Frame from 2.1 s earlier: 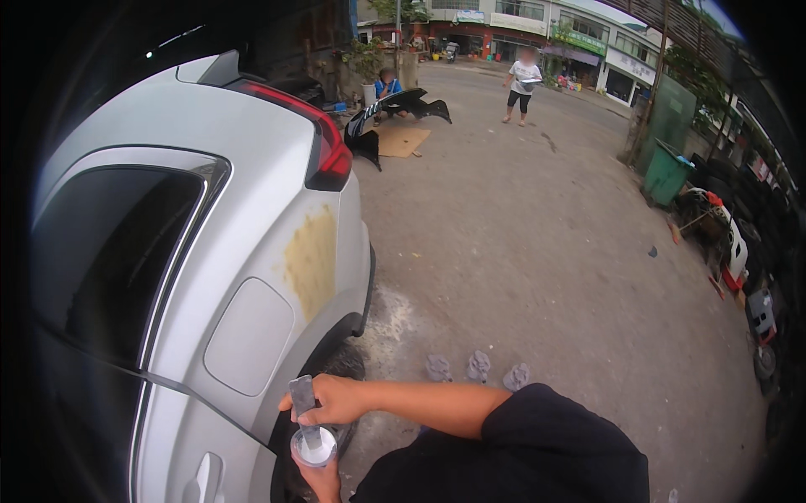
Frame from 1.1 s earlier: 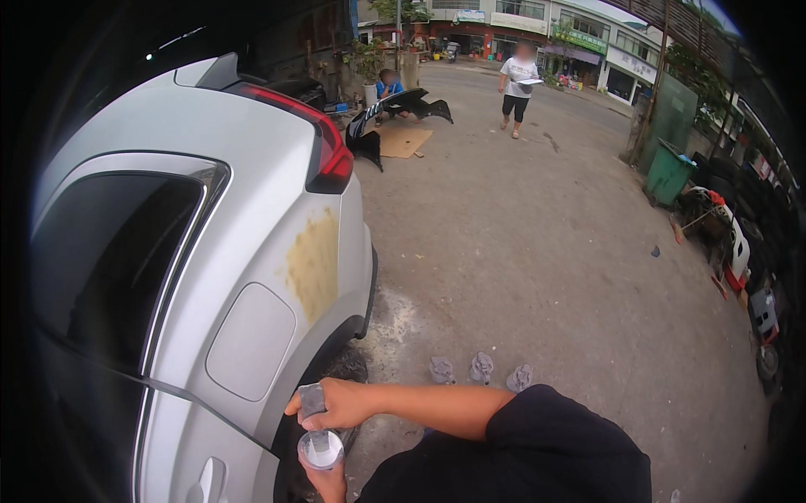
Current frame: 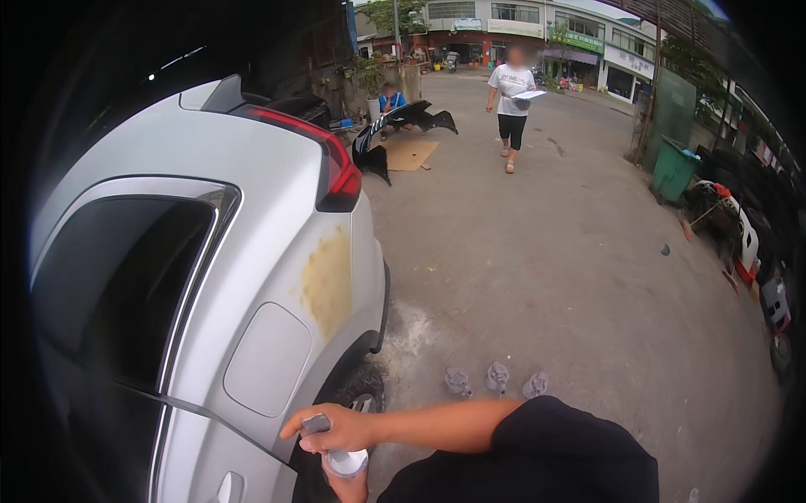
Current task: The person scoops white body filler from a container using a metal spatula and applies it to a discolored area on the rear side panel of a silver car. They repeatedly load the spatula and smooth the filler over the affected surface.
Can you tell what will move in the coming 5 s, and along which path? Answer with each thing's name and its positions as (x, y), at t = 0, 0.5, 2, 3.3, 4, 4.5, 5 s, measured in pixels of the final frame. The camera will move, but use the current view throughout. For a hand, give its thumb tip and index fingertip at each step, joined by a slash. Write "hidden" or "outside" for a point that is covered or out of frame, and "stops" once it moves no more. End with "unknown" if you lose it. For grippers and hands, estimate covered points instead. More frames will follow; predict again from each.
clear plastic cup of white filler: (345, 462) (351, 465) (353, 457) (375, 447) (369, 446) (366, 451) (364, 451)
long flat metal spatula: (321, 431) (321, 438) (327, 411) (358, 415) (343, 409) (339, 414) (336, 416)
left hand: (366, 462)/(328, 446) (370, 464)/(330, 448) (374, 461)/(336, 446) (398, 448)/(363, 431) (390, 451)/(357, 436) (387, 452)/(348, 439) (386, 450)/(346, 438)
right hand: (307, 445)/(288, 436) (304, 453)/(287, 446) (302, 435)/(286, 432) (334, 417)/(310, 413) (317, 418)/(297, 420) (309, 422)/(293, 428) (305, 424)/(289, 427)

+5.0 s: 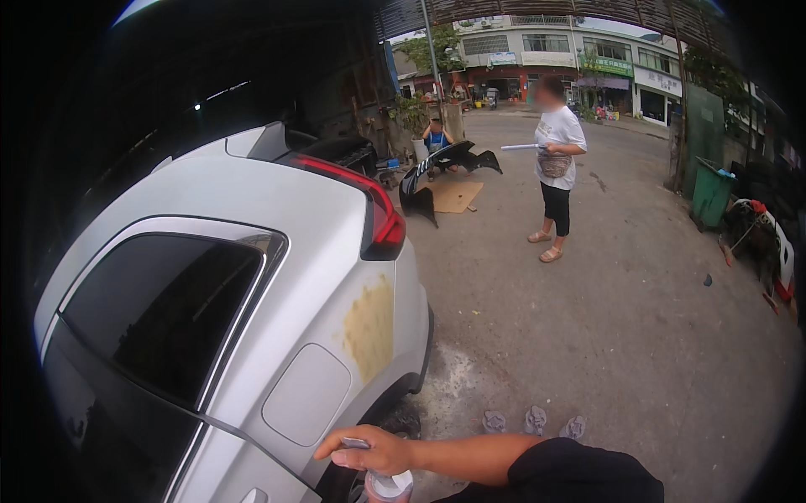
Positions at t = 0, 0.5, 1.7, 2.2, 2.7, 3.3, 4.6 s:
clear plastic cup of white filler: (389, 485) (388, 484) hidden (377, 482) (379, 480) (376, 481) (373, 490)
long flat metal spatula: (363, 451) (360, 448) (375, 448) (371, 445) (364, 447) (376, 445) (371, 476)
right hand: (333, 456)/(318, 457) (334, 453)/(316, 449) (377, 456)/(351, 435) (370, 456)/(344, 435) (369, 459)/(340, 442) (378, 452)/(350, 437) (372, 479)/(345, 471)

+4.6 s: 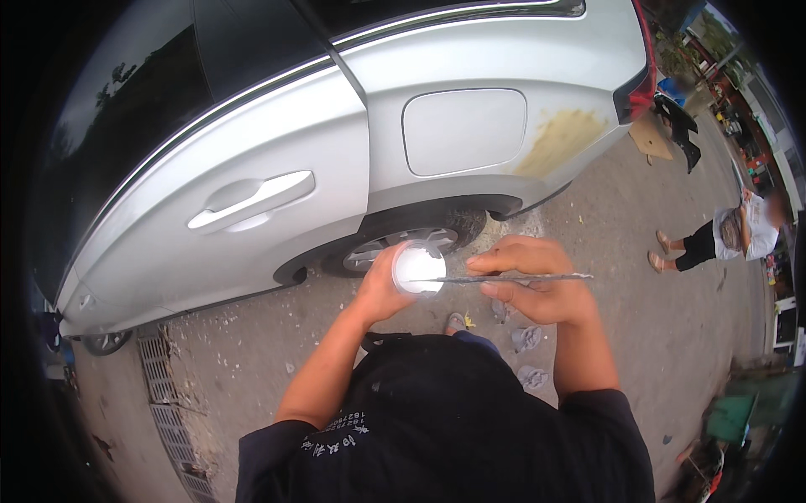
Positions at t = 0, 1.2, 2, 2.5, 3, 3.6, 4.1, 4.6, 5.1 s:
clear plastic cup of white filler: (419, 270) (428, 275) (402, 273) (415, 269) (414, 276) (414, 274) (404, 283) (410, 271) (419, 275)
long flat metal spatula: (504, 278) (512, 246) (467, 287) (502, 241) (468, 261) (517, 240) (469, 278) (523, 253) (501, 253)
right hand: (495, 281)/(483, 245) (484, 271)/(474, 236) (465, 289)/(445, 261) (487, 252)/(484, 217) (461, 280)/(444, 243) (498, 263)/(484, 231) (472, 288)/(455, 261) (506, 275)/(492, 243) (485, 275)/(465, 249)

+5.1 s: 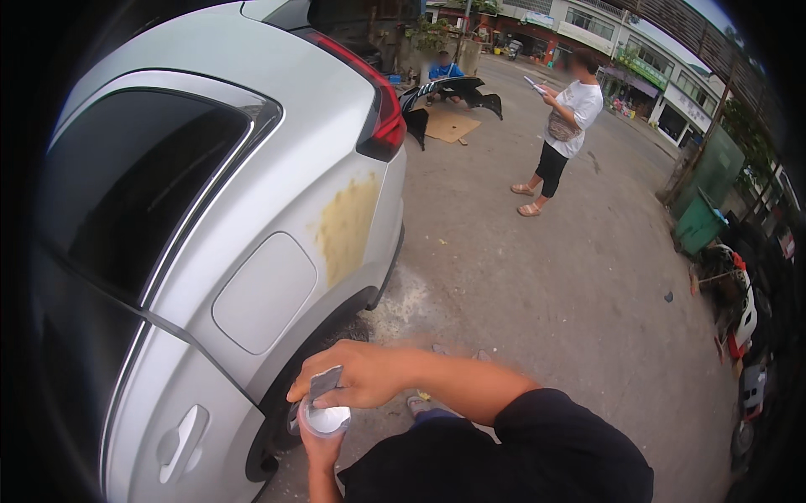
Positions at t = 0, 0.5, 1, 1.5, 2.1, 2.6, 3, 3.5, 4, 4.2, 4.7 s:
long flat metal spatula: (322, 389) (343, 407) (348, 390) stops
right hand: (324, 412)/(298, 406) (340, 420)/(302, 407) (345, 406)/(313, 383) stops

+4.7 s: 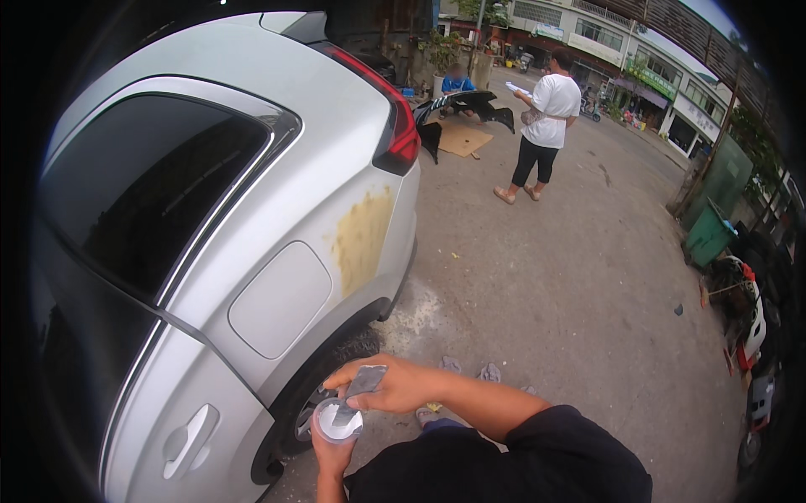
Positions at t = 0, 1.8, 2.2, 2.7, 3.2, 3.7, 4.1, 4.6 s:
long flat metal spatula: (360, 390) (359, 402) (364, 386) (346, 389) (355, 420) (365, 378) (360, 372) (335, 406)
right hand: (355, 408)/(330, 384) (355, 414)/(324, 399) (362, 403)/(331, 389) (348, 409)/(317, 393) (355, 434)/(324, 426) (361, 395)/(333, 379) (358, 396)/(331, 380) (337, 425)/(305, 412)

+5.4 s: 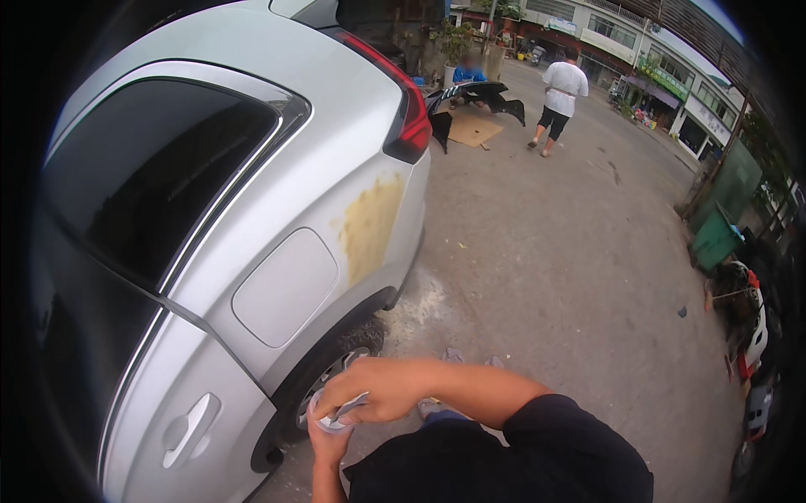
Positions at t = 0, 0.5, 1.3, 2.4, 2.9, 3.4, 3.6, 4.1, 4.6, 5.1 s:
clear plastic cup of white filler: (331, 416) (336, 413) (339, 413) (308, 420) (319, 424) (327, 422) (329, 423) (319, 418) stops
long flat metal spatula: (349, 406) (371, 371) (368, 362) (344, 387) (343, 374) (327, 394) (341, 386) (326, 415) (352, 405) (351, 401)
left hand: (354, 418)/(324, 395) (359, 420)/(325, 396) (360, 420)/(327, 396) (321, 425)/(281, 414) (333, 442)/(304, 408) (343, 441)/(317, 406) (342, 432)/(312, 408) (333, 427)/(299, 404) (332, 435)/(298, 409) (333, 434)/(300, 410)
right hand: (350, 415)/(318, 407) (364, 392)/(336, 379) (364, 383)/(339, 365) (349, 384)/(335, 356) (349, 377)/(327, 356) (330, 405)/(302, 388) (345, 393)/(313, 379) (333, 417)/(301, 412) (365, 415)/(332, 404) (358, 410)/(329, 386)

